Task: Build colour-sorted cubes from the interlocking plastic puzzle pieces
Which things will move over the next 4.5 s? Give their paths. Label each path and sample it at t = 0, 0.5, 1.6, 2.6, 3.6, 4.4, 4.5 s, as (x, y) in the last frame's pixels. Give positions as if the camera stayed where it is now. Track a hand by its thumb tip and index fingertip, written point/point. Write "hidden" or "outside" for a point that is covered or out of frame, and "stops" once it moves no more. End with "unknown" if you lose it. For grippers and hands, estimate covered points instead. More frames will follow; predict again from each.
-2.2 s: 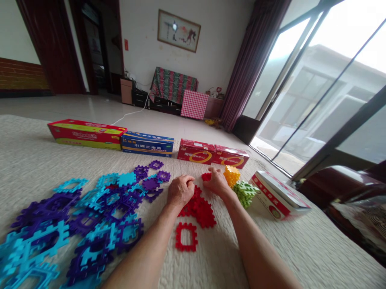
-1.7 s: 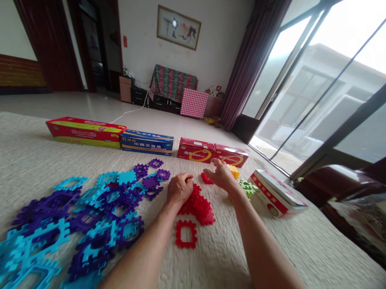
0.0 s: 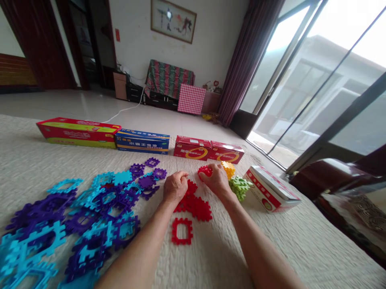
red square frame piece: hidden hidden (194, 188) (206, 194) (205, 170) stops
left hand: (182, 177)/(189, 175) (181, 177)/(188, 175) (174, 174)/(180, 169) (178, 174)/(183, 171) stops
right hand: (202, 173)/(207, 169) (205, 169)/(208, 167) (201, 183)/(197, 181) (205, 198)/(207, 197) (204, 173)/(207, 169) (210, 192)/(207, 191) (209, 200)/(206, 197)

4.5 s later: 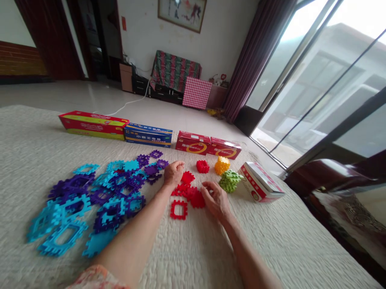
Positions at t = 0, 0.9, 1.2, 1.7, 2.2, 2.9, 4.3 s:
red solid square piece: (194, 195) (196, 197) (196, 197) (204, 190) (206, 181) (204, 163) (205, 161)
left hand: (179, 167)/(185, 165) (185, 182)/(189, 179) (184, 181)/(187, 178) (184, 181)/(188, 178) (184, 181)/(188, 179) (184, 181)/(188, 177) (180, 174)/(184, 170)
right hand: (204, 188)/(202, 186) (197, 207)/(194, 190) (197, 206)/(196, 191) (202, 193)/(210, 183) (204, 186)/(209, 177) (203, 164)/(207, 159) (196, 174)/(194, 173)

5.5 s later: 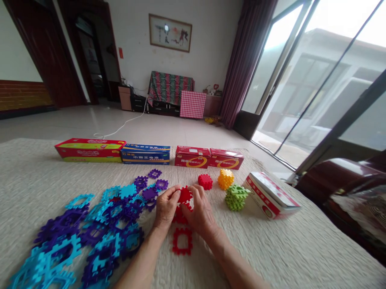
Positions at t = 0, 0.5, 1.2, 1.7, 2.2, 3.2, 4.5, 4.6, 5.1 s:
red solid square piece: (185, 196) (196, 184) (205, 179) (204, 177) (204, 177) (204, 177) hidden hidden hidden
red square frame piece: (182, 215) (182, 215) (182, 215) (185, 212) (185, 200) (191, 194) (204, 177) stops
right hand: (187, 203)/(187, 189) (193, 192)/(196, 182) (205, 182)/(206, 176) (189, 220)/(185, 206) (189, 206)/(184, 206) (195, 203)/(195, 192) (203, 182)/(206, 176) (203, 180)/(207, 175) (203, 178)/(208, 174)

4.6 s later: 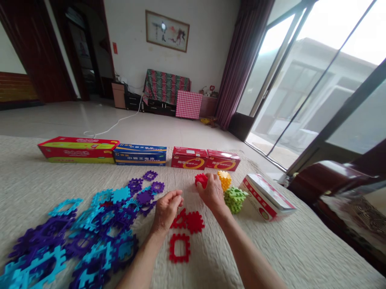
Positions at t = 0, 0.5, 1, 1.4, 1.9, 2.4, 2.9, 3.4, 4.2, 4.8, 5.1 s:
red square frame piece: (179, 248) (179, 248) (179, 248) (179, 248) (179, 248) (179, 248) (179, 248) (179, 249) (201, 219) stops
red solid square piece: (194, 222) (194, 222) (194, 222) (194, 221) (195, 222) (203, 178) stops
right hand: (201, 182)/(204, 177) (201, 180)/(206, 176) (202, 195)/(201, 189) (195, 232)/(196, 211) (195, 231)/(199, 224) (203, 184)/(206, 177) (205, 185)/(205, 179) (189, 248)/(183, 237) (208, 213)/(205, 208) (199, 225)/(200, 216) (203, 224)/(204, 215)

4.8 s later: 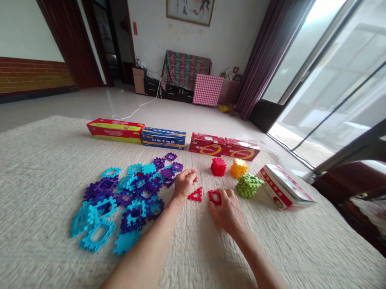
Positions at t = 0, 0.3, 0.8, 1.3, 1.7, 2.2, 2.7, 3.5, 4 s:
red square frame piece: (215, 197) (218, 197) (220, 163) (219, 162) (219, 160) (219, 160) (219, 160) hidden hidden
red triangle piece: (196, 195) (196, 195) (196, 195) (196, 195) (196, 197) (209, 189) (208, 196) (217, 160) (219, 159)
right hand: (213, 201)/(215, 195) (216, 201)/(218, 195) (219, 168)/(221, 163) (218, 169)/(218, 164) (202, 202)/(195, 193) (205, 192)/(210, 188) (212, 206)/(203, 193) (212, 167)/(217, 159) (216, 161)/(222, 153)

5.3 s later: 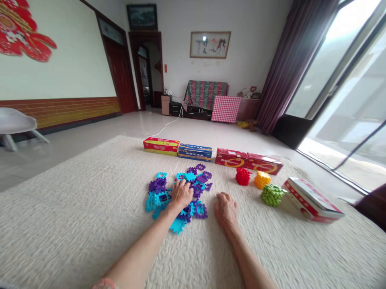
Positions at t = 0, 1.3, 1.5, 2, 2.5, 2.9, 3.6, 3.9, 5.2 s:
red square frame piece: hidden (190, 174) (209, 182) (221, 186) (220, 185) (220, 187) (242, 177) (244, 167) (246, 172)
left hand: (191, 189)/(191, 186) (183, 175)/(185, 174) (199, 179)/(202, 177) (218, 186)/(219, 181) (216, 186)/(221, 186) (217, 188)/(221, 187) (216, 192)/(219, 186) (217, 194)/(223, 191) (203, 184)/(196, 177)
right hand: (220, 202)/(217, 197) (220, 199)/(217, 193) (222, 195)/(218, 189) (225, 193)/(223, 189) (222, 196)/(219, 191) (217, 197)/(222, 186) (234, 180)/(241, 174) (240, 170)/(246, 165) (235, 202)/(232, 198)

